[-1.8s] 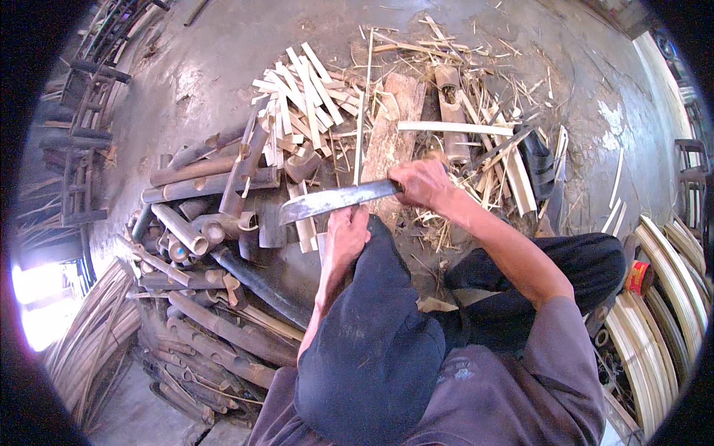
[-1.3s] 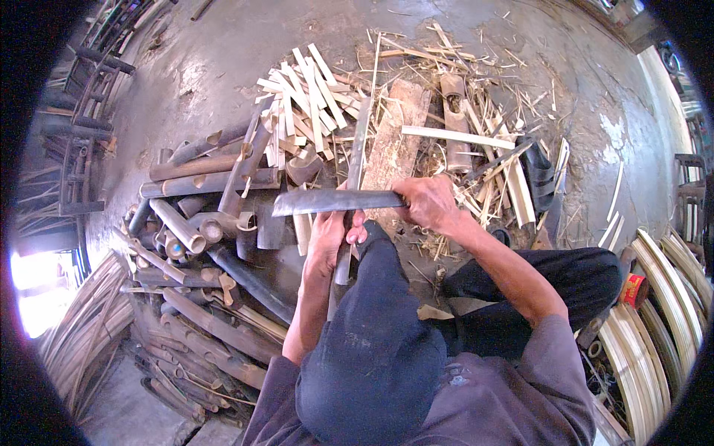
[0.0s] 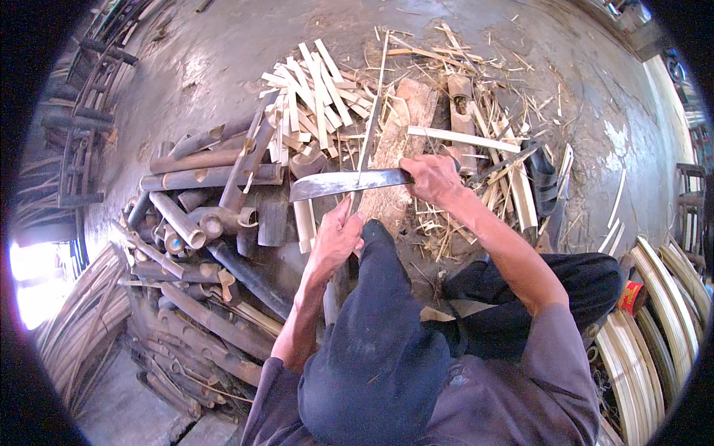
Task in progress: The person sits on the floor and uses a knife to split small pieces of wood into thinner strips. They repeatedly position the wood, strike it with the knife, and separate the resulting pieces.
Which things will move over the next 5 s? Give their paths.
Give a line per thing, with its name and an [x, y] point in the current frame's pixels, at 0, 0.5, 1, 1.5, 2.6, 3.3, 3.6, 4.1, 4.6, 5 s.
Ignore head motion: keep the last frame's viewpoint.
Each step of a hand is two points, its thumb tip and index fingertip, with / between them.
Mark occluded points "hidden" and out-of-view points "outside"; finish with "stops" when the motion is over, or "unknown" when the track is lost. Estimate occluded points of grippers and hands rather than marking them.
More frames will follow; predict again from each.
machete with black handle: [359, 181] [366, 189] [441, 144] [444, 156] hidden [294, 170] [296, 182] [351, 182] [390, 183] [403, 167]
flat bamboo strip: [354, 196] [370, 177] [328, 205] [339, 155] [333, 165] [326, 171] [337, 166] [330, 164] [328, 166] [324, 151]
left hand: [359, 215]/[363, 211] [360, 204]/[369, 196] [321, 193]/[347, 167] [333, 130]/[335, 133] [274, 161]/[274, 159] [274, 172]/[287, 182] [279, 168]/[292, 176] [269, 164]/[282, 172] [275, 160]/[273, 157] [323, 174]/[327, 162]
right hand: [408, 179]/[408, 175] [423, 188]/[420, 183] [459, 183]/[465, 170] [450, 212]/[456, 176] [383, 217]/[392, 217] [346, 209]/[356, 213] [350, 208]/[361, 209] [371, 204]/[379, 213] [404, 208]/[409, 214] [414, 205]/[422, 216]

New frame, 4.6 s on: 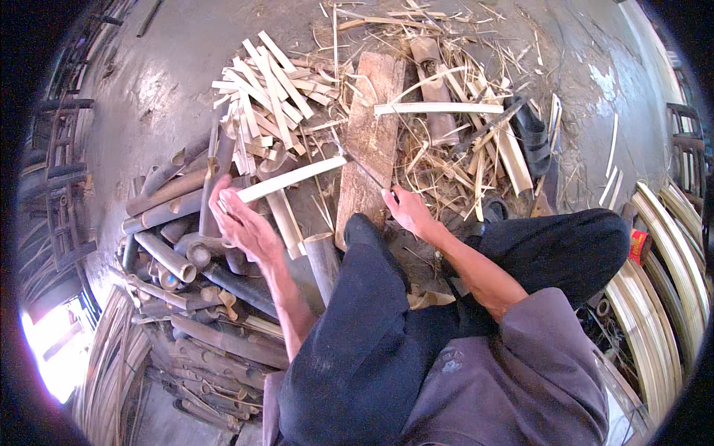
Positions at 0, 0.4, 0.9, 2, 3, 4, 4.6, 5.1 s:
machete with black handle: [364, 169] [372, 152] [355, 181] [315, 194] [370, 177] [397, 99] [359, 149] [362, 155]
flat bamboo strip: [287, 180] [282, 159] [303, 221] [312, 185] [311, 197] [287, 180] [344, 167] [366, 174]
left hand: [229, 192]/[228, 186] [287, 184]/[289, 168] [220, 270]/[256, 229] [233, 208]/[234, 200] [234, 224]/[233, 212] [304, 165]/[300, 152] [361, 171]/[348, 165] [378, 183]/[370, 160]
right hand: [383, 195]/[391, 197] [392, 191]/[404, 199] [380, 207]/[393, 211] [361, 214]/[370, 213] [382, 199]/[390, 202] [419, 161]/[410, 117] [406, 196]/[385, 217] [406, 199]/[405, 234]

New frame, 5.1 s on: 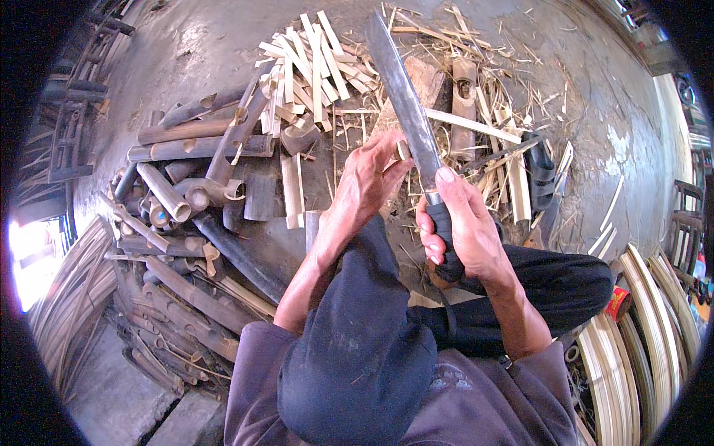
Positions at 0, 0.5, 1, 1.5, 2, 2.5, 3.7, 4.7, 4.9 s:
machete with black handle: [414, 125] [417, 124] [419, 124] [419, 127] [402, 108] [403, 97] [384, 167] [346, 168] [355, 161]
flat bamboo strip: [403, 151] [406, 148] [410, 149] [410, 149] [407, 148] [408, 141] [329, 155] [313, 166] [314, 171]
left hand: [410, 163]/[410, 139] [411, 161]/[412, 138] [414, 162]/[413, 136] [414, 162]/[416, 135] [412, 158]/[414, 137] [412, 154]/[411, 131] [266, 154]/[288, 164] [250, 176]/[268, 178] [243, 181]/[261, 179]
right hand: [442, 172]/[430, 206] [448, 167]/[428, 210] [449, 169]/[429, 207] [445, 173]/[419, 175] [430, 184]/[418, 147] [428, 179]/[419, 143] [387, 192]/[391, 202] [387, 195]/[387, 202] [396, 197]/[395, 211]

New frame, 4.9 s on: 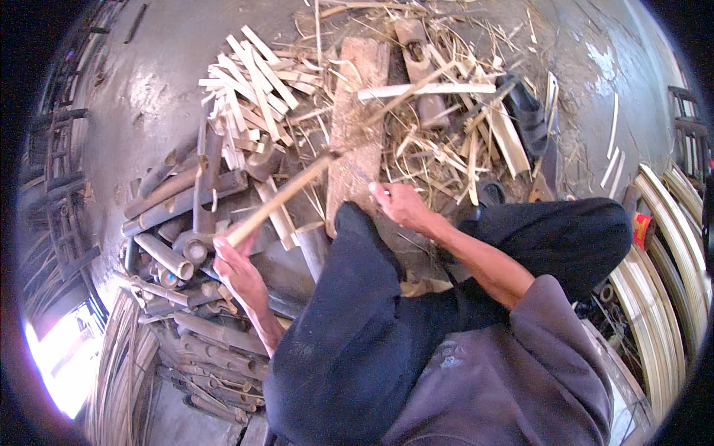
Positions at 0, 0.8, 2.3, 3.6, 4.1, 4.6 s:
machete with black handle: [319, 170] [349, 112] [362, 142] [339, 130] [300, 110] [323, 158]
flat bamboo strip: [279, 198] [337, 147] [376, 148] [363, 151] [356, 159] [349, 168]
left hand: [214, 237]/[234, 223] [349, 152]/[341, 145] [380, 161]/[369, 154] [365, 163]/[361, 145] [348, 189]/[298, 155] [295, 207]/[277, 186]
right hand: [376, 189]/[382, 201] [391, 180]/[377, 151] [406, 182]/[403, 226] [385, 215]/[369, 166] [369, 192]/[352, 143] [371, 190]/[366, 164]

